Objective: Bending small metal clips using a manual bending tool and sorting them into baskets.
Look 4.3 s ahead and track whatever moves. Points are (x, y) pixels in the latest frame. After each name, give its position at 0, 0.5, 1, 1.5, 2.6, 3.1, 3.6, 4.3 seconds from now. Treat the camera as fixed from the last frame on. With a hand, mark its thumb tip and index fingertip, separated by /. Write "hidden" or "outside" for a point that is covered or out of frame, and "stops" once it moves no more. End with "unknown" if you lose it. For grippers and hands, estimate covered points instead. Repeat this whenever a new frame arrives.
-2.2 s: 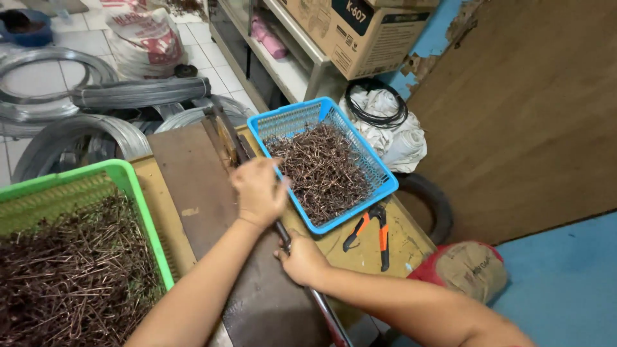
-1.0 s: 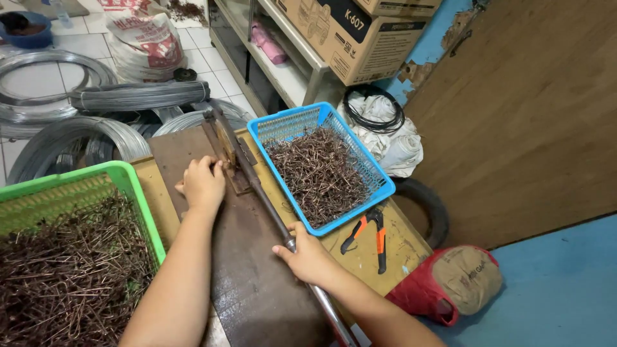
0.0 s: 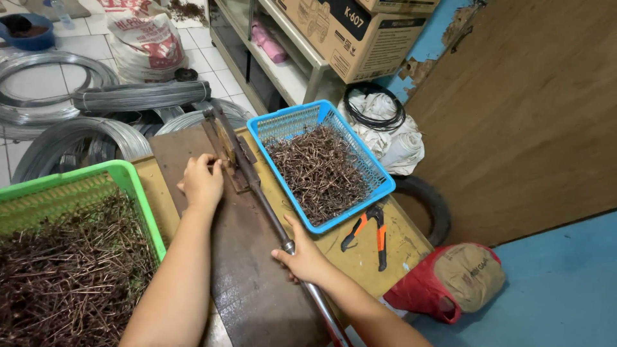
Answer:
long metal lever of the bending tool: (288, 246) (294, 210) (296, 217) (294, 244) stops
small copper-colored wire clips: (223, 162) (223, 167) (228, 175) (195, 173) hidden hidden hidden hidden
left hand: (217, 161)/(217, 161) (220, 166)/(216, 163) (223, 174)/(221, 169) (183, 170)/(185, 170) (132, 218)/(99, 199) (141, 256)/(122, 259) (138, 291)/(133, 285) (61, 234)/(78, 236)
right hand: (273, 254)/(286, 213) (279, 224)/(287, 183) (281, 230)/(289, 190) (279, 250)/(290, 217) (278, 249)/(279, 212) stops

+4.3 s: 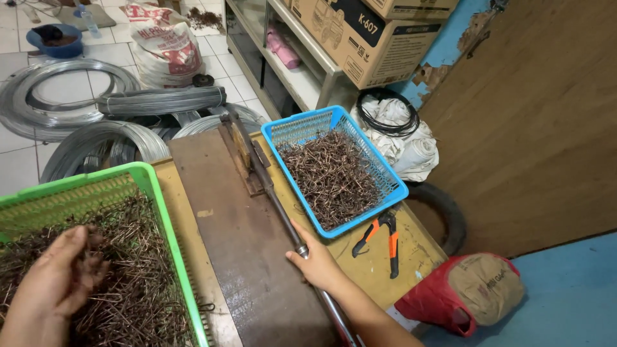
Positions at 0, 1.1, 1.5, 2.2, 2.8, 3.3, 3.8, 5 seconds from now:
long metal lever of the bending tool: (302, 250) (303, 225) (301, 228) (302, 241) (303, 241) (301, 242) (300, 242) (297, 239)
small copper-colored wire clips: (94, 241) (215, 180) (229, 172) (241, 162) (241, 168) (244, 166) (244, 166) hidden
left hand: (80, 231)/(97, 233) (215, 179)/(211, 178) (227, 171)/(226, 172) (241, 167)/(234, 158) (236, 169)/(237, 170) (239, 167)/(239, 168) (241, 167)/(240, 163) (330, 216)/(337, 182)
right hand: (287, 254)/(291, 217) (293, 244)/(290, 202) (290, 246)/(290, 202) (293, 254)/(291, 212) (293, 249)/(293, 212) (292, 250)/(292, 214) (291, 250)/(292, 213) (278, 252)/(291, 242)

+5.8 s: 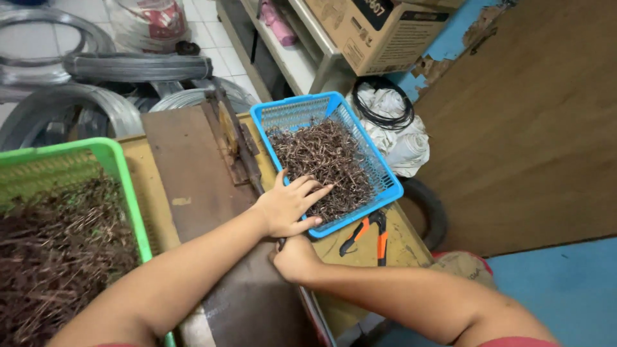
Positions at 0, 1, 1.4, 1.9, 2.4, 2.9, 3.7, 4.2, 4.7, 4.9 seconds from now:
long metal lever of the bending tool: (281, 245) (283, 243) (284, 251) (288, 248) (283, 249) (284, 253) (291, 215) (294, 216) (287, 250) (287, 249)
small copper-colored wire clips: hidden hidden hidden hidden hidden (218, 148) (224, 159) (227, 172) (188, 162) hidden
left hand: (322, 221)/(330, 189) (310, 197)/(305, 160) (307, 195)/(302, 157) (309, 191)/(303, 153) (206, 129)/(199, 118) (213, 145)/(214, 145) (219, 160)/(223, 156) (218, 173)/(220, 170) (188, 161)/(168, 164) (190, 97)/(206, 67)
right hand: (271, 249)/(278, 253) (270, 254)/(276, 260) (270, 267)/(282, 262) (286, 268)/(287, 261) (281, 266)/(282, 261) (269, 256)/(283, 265) (284, 236)/(284, 197) (285, 236)/(286, 194) (275, 260)/(281, 222) (276, 260)/(281, 221)

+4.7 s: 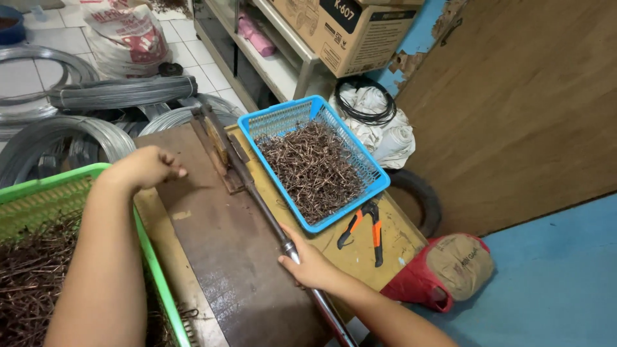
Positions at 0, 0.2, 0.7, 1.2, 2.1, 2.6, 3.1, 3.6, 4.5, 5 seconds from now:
long metal lever of the bending tool: (288, 247) (288, 246) (287, 249) (286, 249) (286, 248) (286, 247) (286, 245) (287, 245) (287, 246) (290, 229)
small copper-colored wire clips: hidden hidden hidden hidden hidden hidden hidden (113, 237) (109, 237) (175, 180)
left hand: (186, 175)/(167, 180) (183, 115)/(194, 85) (123, 183)/(124, 165) (134, 280)/(113, 259) (88, 280)/(80, 271) (88, 301)/(96, 276) (114, 253)/(111, 248) (111, 242)/(111, 239) (108, 236)/(102, 232) (165, 171)/(160, 176)
right hand: (278, 257)/(280, 222) (279, 258)/(280, 221) (276, 261)/(281, 222) (278, 255)/(274, 217) (280, 254)/(274, 216) (281, 252)/(276, 216) (282, 253)/(276, 216) (280, 253)/(275, 215) (278, 250)/(277, 214) (284, 247)/(276, 202)

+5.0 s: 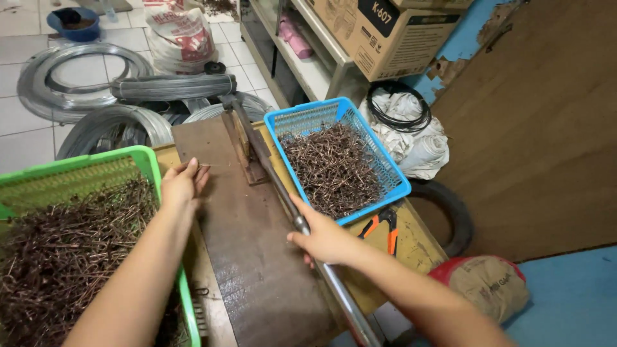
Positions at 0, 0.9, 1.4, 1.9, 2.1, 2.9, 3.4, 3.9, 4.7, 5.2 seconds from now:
long metal lever of the bending tool: (300, 223) (297, 226) (293, 233) stops
small copper-colored wire clips: (202, 167) (238, 156) (243, 151) (246, 150) (246, 150) (241, 147) hidden hidden hidden hidden
left hand: (194, 158)/(190, 162) (231, 149)/(231, 156) (240, 146)/(236, 152) (240, 145)/(237, 152) (242, 144)/(239, 151) (320, 193)/(323, 160) (321, 200)/(323, 166) (322, 197)/(323, 165) (320, 197)/(322, 160) (232, 143)/(221, 135)
right hand: (291, 239)/(289, 195) (284, 238)/(288, 198) (279, 233)/(284, 202) (282, 236)/(284, 205) (282, 234)/(285, 202) (276, 239)/(288, 213) (271, 243)/(281, 223) (271, 244)/(286, 240) (275, 236)/(288, 207) (277, 233)/(291, 239)

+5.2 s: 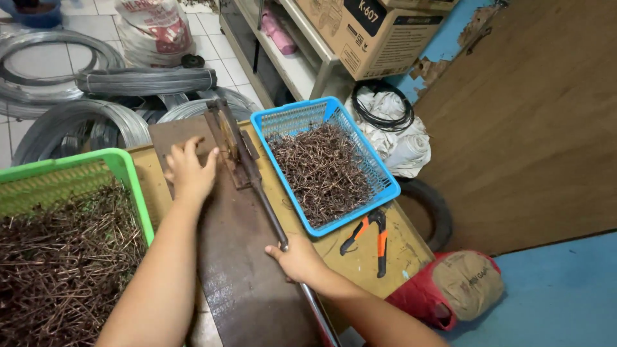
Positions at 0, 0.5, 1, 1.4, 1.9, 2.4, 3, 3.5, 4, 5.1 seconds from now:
long metal lever of the bending tool: (284, 246) (287, 248) (291, 199) (293, 209) (288, 250) stops
small copper-colored wire clips: hidden (225, 153) (226, 159) (232, 174) (188, 154) hidden hidden hidden hidden hidden
left hand: (216, 149)/(203, 140) (222, 152)/(220, 153) (223, 161)/(222, 159) (226, 174)/(224, 170) (183, 155)/(178, 159) (215, 106)/(220, 90) (144, 178)/(140, 156) (134, 247)/(112, 229) (100, 273)/(99, 268) (99, 239)/(105, 229)
right hand: (267, 246)/(282, 251) (271, 251)/(276, 210) (279, 208)/(282, 168) (279, 222)/(282, 174) (279, 254)/(274, 215) stops

